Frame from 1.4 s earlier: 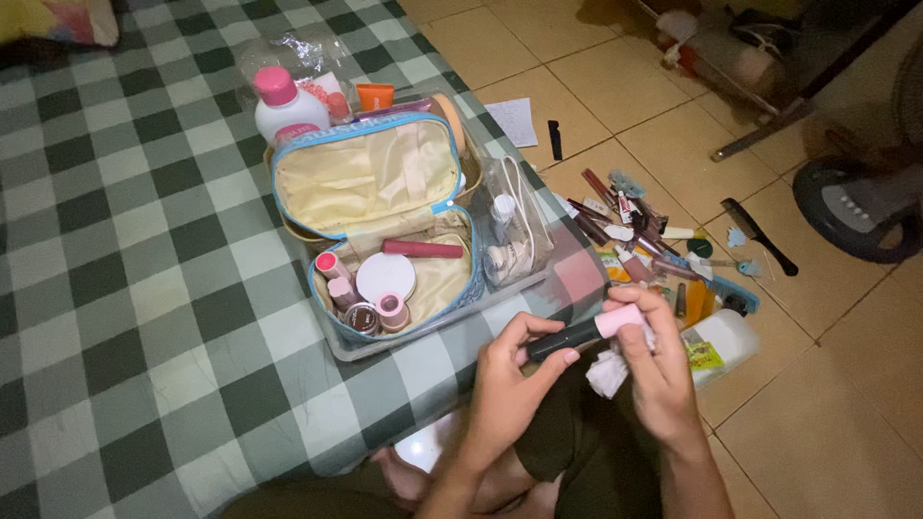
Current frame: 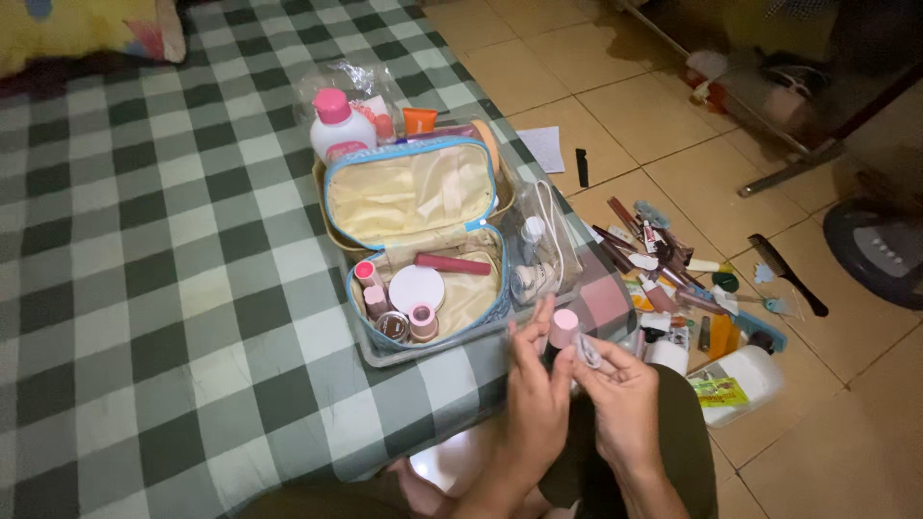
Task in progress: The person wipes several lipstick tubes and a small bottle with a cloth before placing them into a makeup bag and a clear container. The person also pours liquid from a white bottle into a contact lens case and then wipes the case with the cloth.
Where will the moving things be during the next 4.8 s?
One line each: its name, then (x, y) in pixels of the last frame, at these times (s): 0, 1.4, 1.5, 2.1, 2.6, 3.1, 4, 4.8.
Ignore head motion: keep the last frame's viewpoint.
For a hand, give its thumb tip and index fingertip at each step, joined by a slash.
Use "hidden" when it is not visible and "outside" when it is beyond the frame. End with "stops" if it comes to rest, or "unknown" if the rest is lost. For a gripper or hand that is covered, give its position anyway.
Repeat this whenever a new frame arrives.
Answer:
black tube with pink cap: (560, 336) (470, 280) stops
white wiping cloth: (588, 352) (725, 336) (719, 342) (705, 353) (759, 349) (634, 371) (596, 353) (657, 348)
thick dark brown tube: (614, 254) (614, 254) (614, 254) (653, 268) (703, 286) (649, 334) (574, 381) (574, 377)
left hand: (566, 348)/(547, 322) (636, 278)/(640, 270) (621, 266)/(624, 266) (613, 271)/(615, 256) (688, 273)/(696, 282) (589, 333)/(636, 330) (545, 365)/(571, 366) (547, 351)/(576, 369)
right hand: (574, 357)/(575, 337) (731, 345)/(734, 326) (723, 348)/(732, 331) (718, 357)/(716, 341) (763, 359)/(779, 337) (641, 373)/(652, 348) (587, 354)/(585, 330) (656, 336)/(628, 317)

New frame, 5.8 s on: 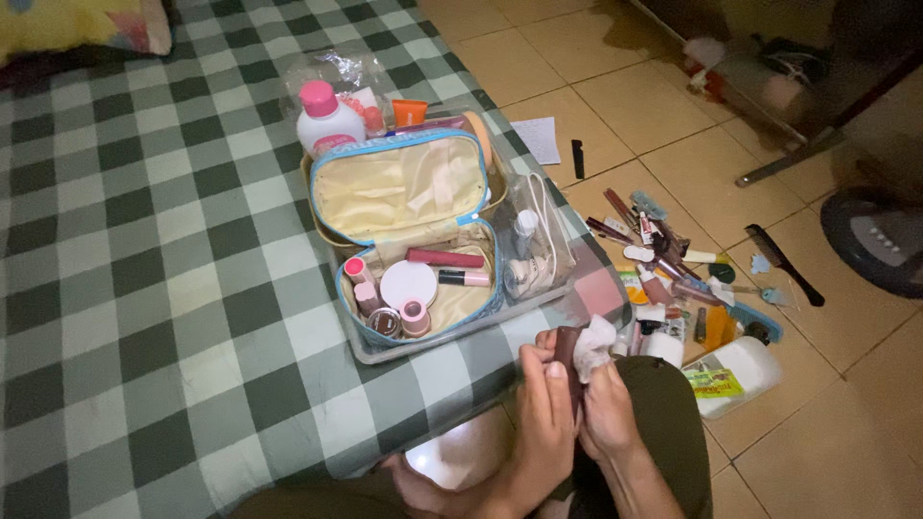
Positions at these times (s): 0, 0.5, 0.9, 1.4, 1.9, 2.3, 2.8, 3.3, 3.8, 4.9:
white wiping cloth: (593, 345) (592, 371) (617, 365) (601, 357) (562, 365) (563, 343) (531, 367) (547, 390) (645, 334) (627, 348)
thick dark brown tube: (567, 360) (571, 360) (578, 366) (568, 359) (545, 362) (535, 358) (524, 380) (515, 352) (582, 354) hidden
left hand: (555, 366)/(560, 354) (541, 360)/(560, 363) (579, 383)/(557, 355) (570, 371)/(561, 355) (516, 347)/(545, 344) (530, 357)/(528, 318) (479, 353)/(510, 337) (466, 351)/(478, 331) (583, 373)/(565, 349) (447, 275)/(457, 259)
right hand: (588, 341)/(551, 340) (580, 358)/(558, 341) (615, 365)/(576, 360) (609, 355)/(571, 349) (557, 355)/(540, 344) (553, 350)/(541, 327) (528, 364)/(540, 364) (541, 387)/(544, 335) (616, 321)/(594, 333) (621, 338)/(616, 336)

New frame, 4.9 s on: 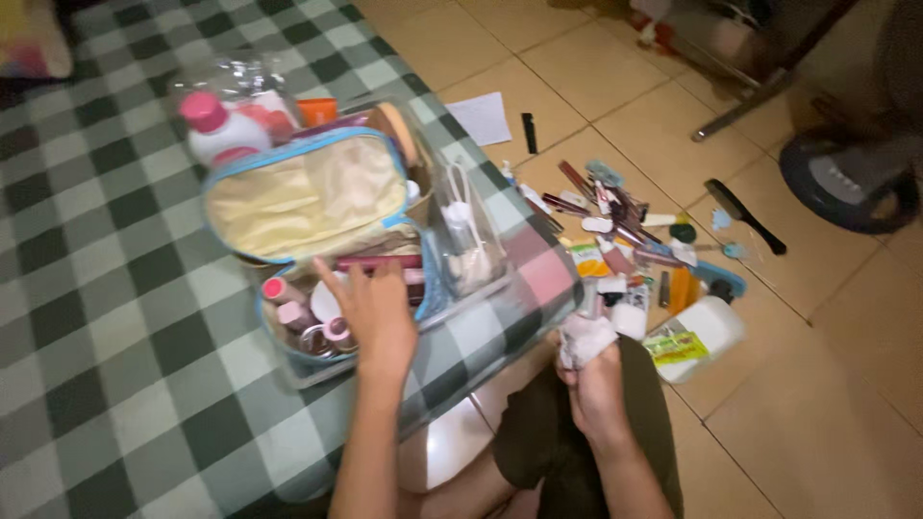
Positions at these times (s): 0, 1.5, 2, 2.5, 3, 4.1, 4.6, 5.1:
white wiping cloth: (586, 336) (630, 315) (637, 337) (630, 330) (631, 329) (631, 314) (570, 363) (604, 350)
dark red lip gloss tube: (565, 205) (565, 205) hidden hidden hidden (579, 285) (552, 350) (547, 337)
rose-brown lip gloss tube: (544, 216) hidden hidden (553, 198) (549, 200) (628, 276) (582, 307) (583, 369)
left hand: (386, 288)/(395, 269) (547, 215)/(545, 212) (562, 226)/(558, 222) (553, 209)/(539, 202) (560, 218)/(528, 194) (628, 318)/(607, 292) (550, 379)/(546, 343) (559, 381)/(576, 366)
right hand: (578, 326)/(573, 324) (638, 302)/(633, 300) (640, 325)/(634, 320) (637, 321)/(632, 318) (635, 319)/(631, 314) (644, 329)/(640, 307) (559, 325)/(532, 318) (626, 288)/(606, 317)

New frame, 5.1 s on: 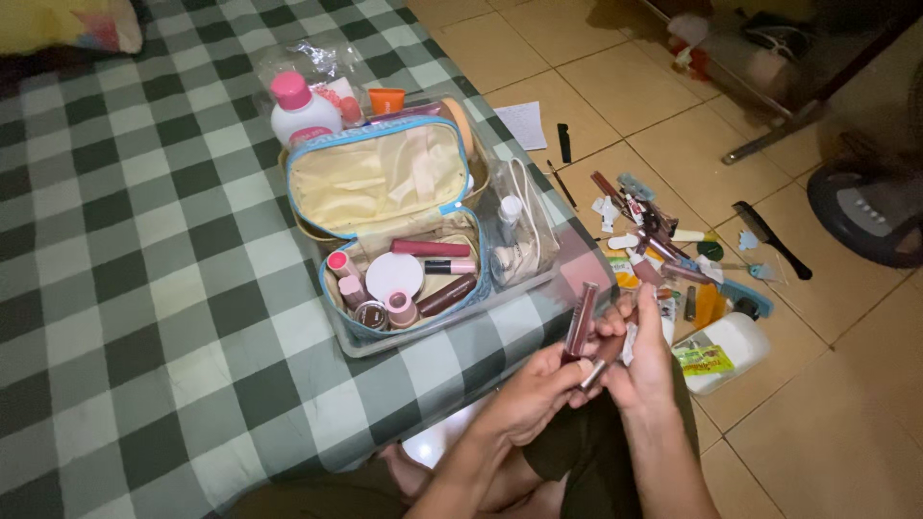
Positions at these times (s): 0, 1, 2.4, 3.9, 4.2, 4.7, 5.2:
white wiping cloth: (627, 343) (581, 354) (557, 295) (558, 354) (584, 332) (556, 322) (550, 358)
dark red lip gloss tube: (580, 321) (509, 323) (526, 333) (510, 314) (535, 325) (528, 321) (470, 311)
rose-brown lip gloss tube: (603, 362) (545, 326) (555, 372) (546, 351) (572, 369) (550, 358) (524, 331)
left hand: (586, 365)/(601, 354) (546, 343)/(557, 334) (549, 358)/(559, 336) (527, 346)/(540, 335) (554, 345)/(557, 353) (550, 350)/(544, 359) (495, 317)/(494, 302)
right hand: (652, 286)/(631, 312) (595, 327)/(567, 363) (569, 309)/(572, 301) (545, 351)/(547, 307) (588, 301)/(564, 311) (555, 324)/(547, 295) (551, 364)/(541, 329)

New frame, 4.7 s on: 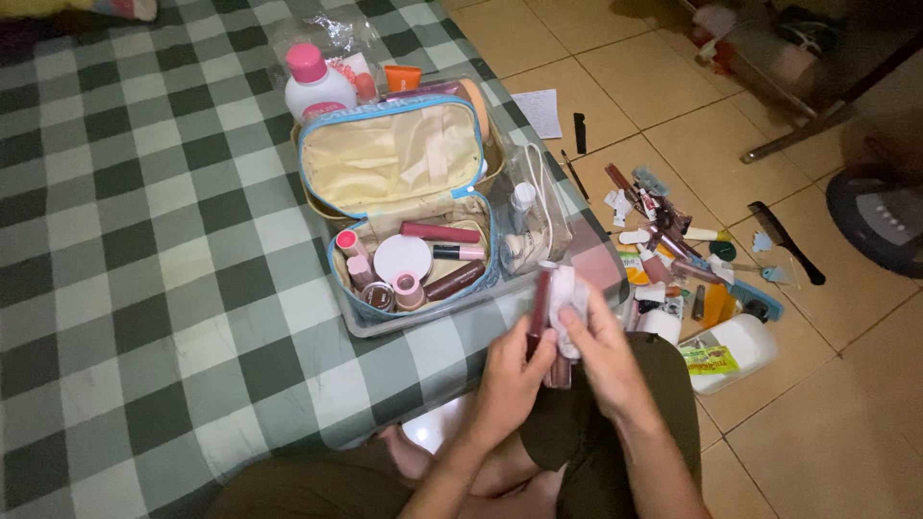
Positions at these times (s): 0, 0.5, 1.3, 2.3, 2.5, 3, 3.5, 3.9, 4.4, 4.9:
white wiping cloth: (568, 310) (560, 347) (578, 324) (609, 319) (642, 335) (598, 325) (496, 235) (505, 236) (517, 236) (511, 310)
dark red lip gloss tube: (539, 307) (482, 294) (508, 303) (502, 299) (486, 288) (462, 293) (362, 292) (371, 272) (455, 278) (501, 277)
rose-brown lip gloss tube: (560, 346) (535, 318) (552, 320) (566, 325) (565, 327) (505, 322) (476, 235) (440, 238) (444, 245) (444, 245)
left hand: (561, 337)/(554, 347) (506, 302)/(506, 287) (534, 323)/(530, 308) (533, 320)/(535, 301) (521, 315)/(523, 298) (476, 319)/(477, 297) (406, 306)/(392, 275) (383, 304)/(388, 280) (457, 303)/(476, 286) (490, 328)/(475, 274)
right hand: (567, 312)/(560, 282) (560, 352)/(552, 317) (565, 318)/(589, 302) (618, 310)/(584, 312) (625, 332)/(600, 316) (580, 326)/(567, 297) (470, 252)/(494, 229) (457, 234)/(465, 231) (524, 230)/(507, 188) (513, 326)/(514, 281)

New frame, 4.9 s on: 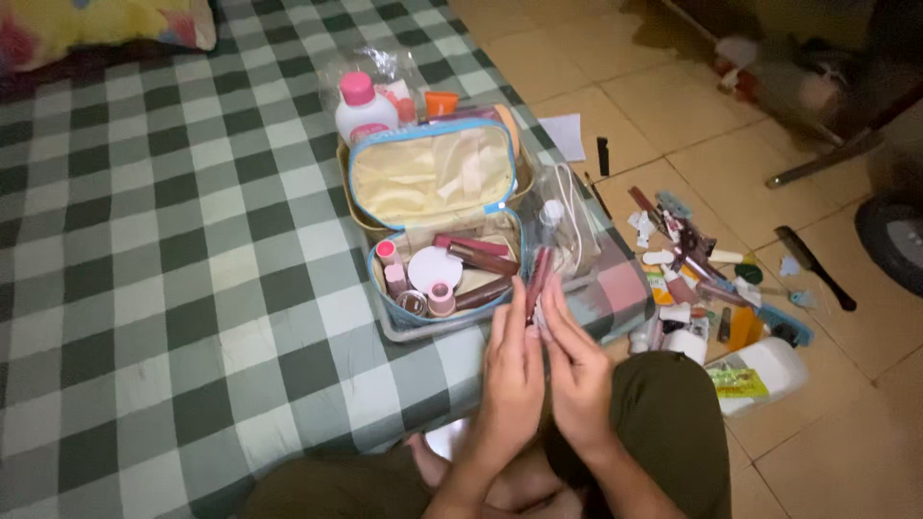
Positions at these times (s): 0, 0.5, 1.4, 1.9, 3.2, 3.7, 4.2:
white wiping cloth: (545, 317) (575, 309) (598, 350) (574, 322) (489, 243) (597, 266) (687, 284)
dark red lip gloss tube: (537, 285) (549, 312) (538, 313) (563, 351) (470, 253) (482, 262) (469, 261)
left hand: (526, 333)/(512, 283) (555, 339)/(543, 306) (532, 320)/(530, 293) (546, 332)/(537, 295) (428, 305)/(407, 280) (488, 307)/(474, 290) (651, 337)/(653, 319)
right hand: (546, 333)/(549, 290) (574, 306)/(579, 294) (600, 347)/(599, 336) (580, 326)/(577, 284) (470, 255)/(465, 240) (493, 252)/(492, 247) (678, 305)/(689, 263)

